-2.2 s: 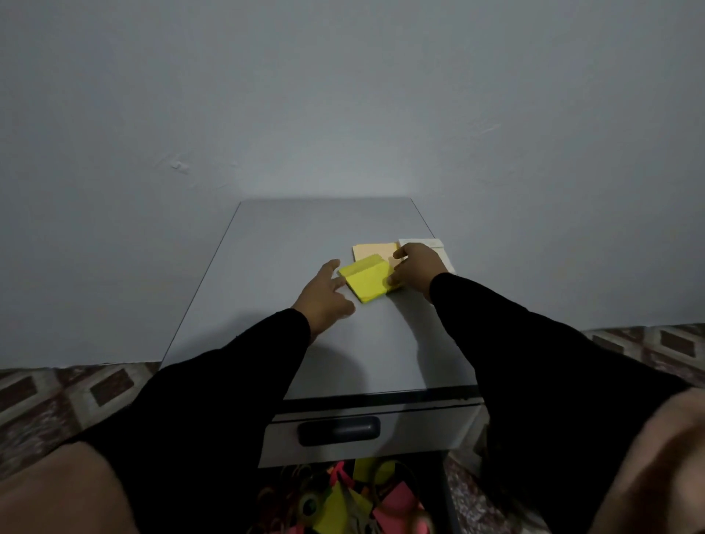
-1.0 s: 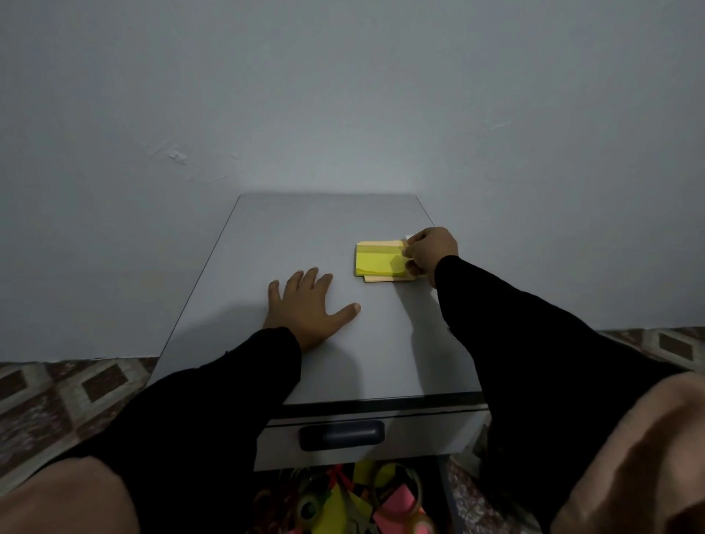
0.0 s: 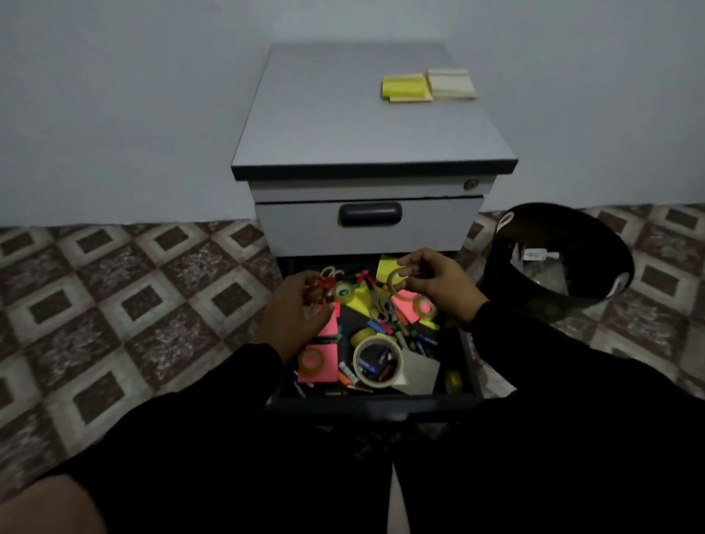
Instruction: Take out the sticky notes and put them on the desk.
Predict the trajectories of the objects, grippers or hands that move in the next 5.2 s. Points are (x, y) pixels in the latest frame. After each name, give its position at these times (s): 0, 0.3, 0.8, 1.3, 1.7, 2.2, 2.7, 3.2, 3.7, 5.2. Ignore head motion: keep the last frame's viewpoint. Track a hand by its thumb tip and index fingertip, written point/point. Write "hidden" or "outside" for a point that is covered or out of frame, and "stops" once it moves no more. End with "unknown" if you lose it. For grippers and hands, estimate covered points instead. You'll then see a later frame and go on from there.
pink sticky note pad: (319, 363) (319, 363) (319, 363) (319, 363) (319, 363) (330, 366) (330, 373) (321, 357) (337, 281) (377, 61)
white sticky note pad: (416, 372) (416, 372) (416, 372) (416, 372) (414, 351) (411, 342) (409, 349) (410, 352) (423, 290) (455, 69)
small yellowish tape roll: (312, 360) (312, 360) hidden hidden hidden hidden (319, 373) (319, 381) stops
left hand: (335, 305)/(319, 282) (332, 334)/(315, 303) (333, 359)/(324, 320) (336, 359)/(326, 320) (334, 360)/(332, 330) (328, 374)/(329, 333) (334, 361)/(333, 346) (304, 343)/(328, 335) (320, 294)/(326, 262) (360, 74)/(360, 48)
right hand: (407, 286)/(401, 267) (415, 333)/(407, 321) (426, 364)/(419, 334) (426, 371)/(415, 343) (424, 345)/(414, 328) (419, 334)/(410, 326) (420, 342)/(409, 335) (420, 349)/(414, 337) (436, 291)/(434, 272) (469, 69)/(469, 57)

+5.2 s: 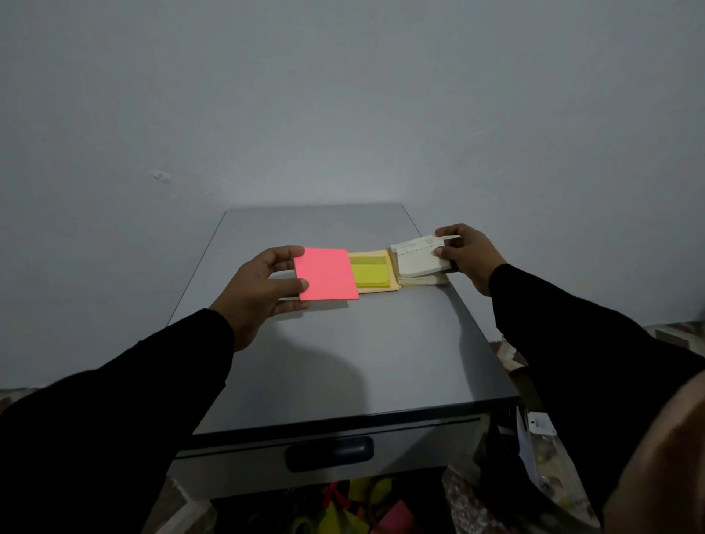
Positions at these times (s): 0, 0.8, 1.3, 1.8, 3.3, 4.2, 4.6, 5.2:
pink sticky note pad: (326, 274) (371, 261) (373, 268) stops
pink sticky note pad: (395, 517) (395, 517) (395, 517) (395, 517) (397, 533) outside outside outside
left hand: (307, 283)/(307, 251) (355, 269)/(352, 240) (359, 278)/(354, 260) (314, 512)/(302, 477) outside outside outside outside
right hand: (436, 252)/(434, 237) (445, 265)/(443, 249) (447, 272)/(441, 257) (450, 502)/(440, 476) outside/(387, 528) outside outside outside

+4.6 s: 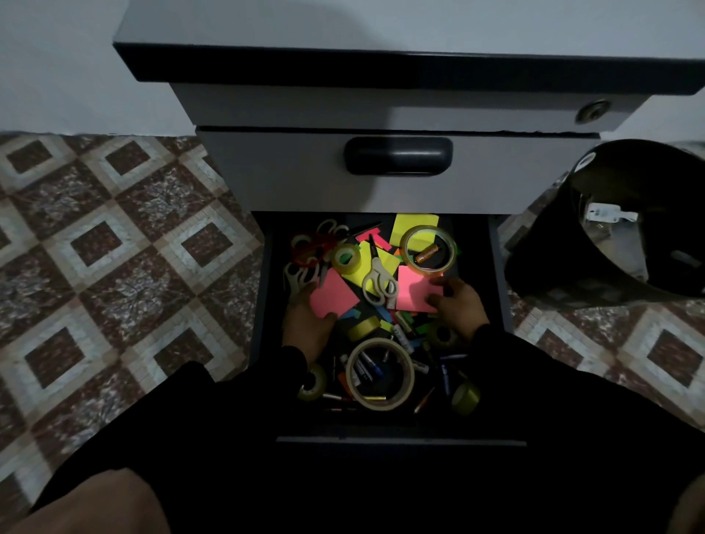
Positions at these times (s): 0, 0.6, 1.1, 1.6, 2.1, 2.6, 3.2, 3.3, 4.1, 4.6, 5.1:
pink sticky note pad: (332, 295) (337, 291) (341, 273) (339, 275) (336, 302) (371, 249) outside outside outside outside outside
pink sticky note pad: (419, 290) (408, 291) (404, 289) (404, 292) (418, 305) (475, 242) outside outside outside outside outside
left hand: (333, 313)/(314, 283) (337, 316)/(332, 300) (337, 293)/(328, 273) (339, 287)/(328, 280) (331, 309)/(323, 285) (347, 265)/(342, 202) outside outside outside outside outside
right hand: (426, 296)/(428, 282) (421, 300)/(418, 285) (420, 306)/(414, 283) (412, 302)/(412, 286) (432, 319)/(425, 292) (507, 262)/(508, 217) outside outside outside outside outside

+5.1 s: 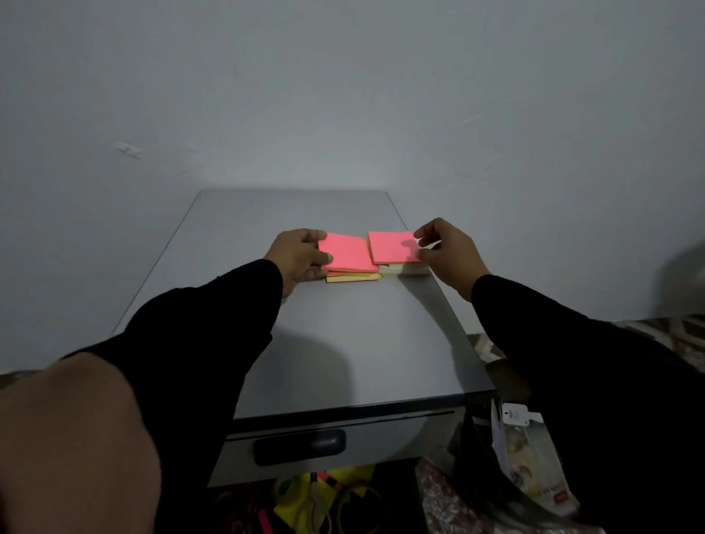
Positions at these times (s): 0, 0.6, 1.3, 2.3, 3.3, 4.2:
yellow sticky note pad: (300, 503) (300, 503) (300, 503) (300, 503) outside outside
yellow sticky note pad: (352, 477) (352, 477) (352, 477) (345, 469) (342, 533) outside
large clear yellowish tape roll: (361, 513) (361, 513) (361, 513) (354, 513) outside outside
left hand: (331, 261)/(328, 238) (342, 286)/(336, 262) outside (303, 524)/(286, 490) outside outside
right hand: (417, 250)/(416, 237) (415, 274)/(415, 253) outside (332, 521)/(351, 457) outside/(350, 531) outside/(347, 530)

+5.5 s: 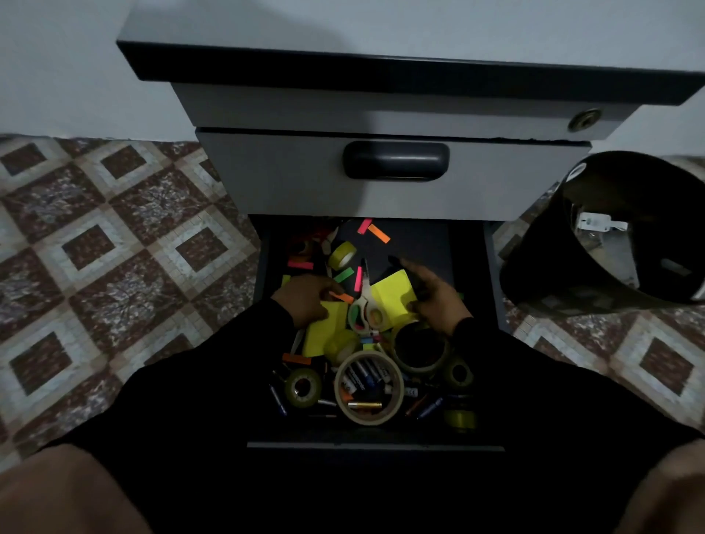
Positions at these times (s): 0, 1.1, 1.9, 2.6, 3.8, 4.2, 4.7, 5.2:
yellow sticky note pad: (325, 328) (329, 312) (376, 189) outside outside outside outside outside
yellow sticky note pad: (394, 297) (402, 316) (513, 207) outside outside outside outside outside
left hand: (324, 313)/(341, 286) (311, 314)/(323, 286) (343, 207)/(348, 143) outside outside outside outside (371, 207)/(357, 147)
right hand: (413, 306)/(400, 260) (421, 314)/(405, 294) (561, 231)/(569, 157) outside outside outside outside (573, 129)/(569, 64)

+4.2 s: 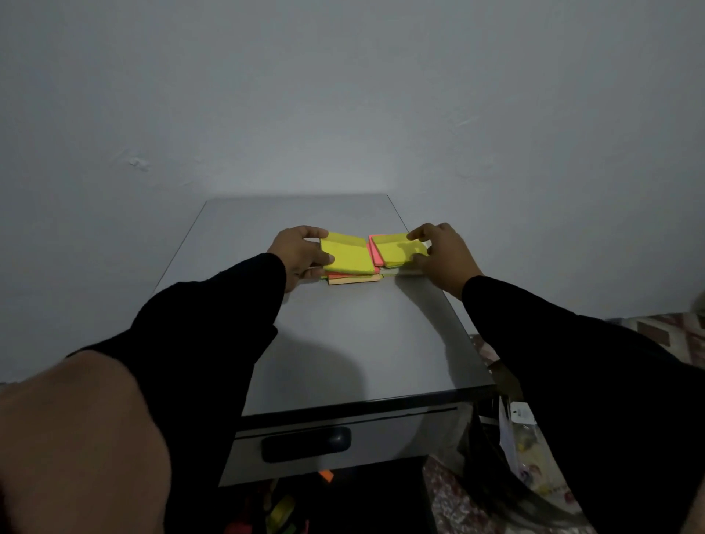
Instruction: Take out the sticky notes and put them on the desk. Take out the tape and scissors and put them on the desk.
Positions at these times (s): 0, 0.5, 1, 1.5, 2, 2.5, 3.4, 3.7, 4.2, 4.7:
left hand: (334, 260)/(333, 235) (332, 278)/(328, 253) outside/(242, 504) outside outside outside outside outside outside outside
right hand: (416, 256)/(410, 238) (424, 268)/(416, 248) (383, 491)/(374, 437) outside outside outside outside outside outside outside

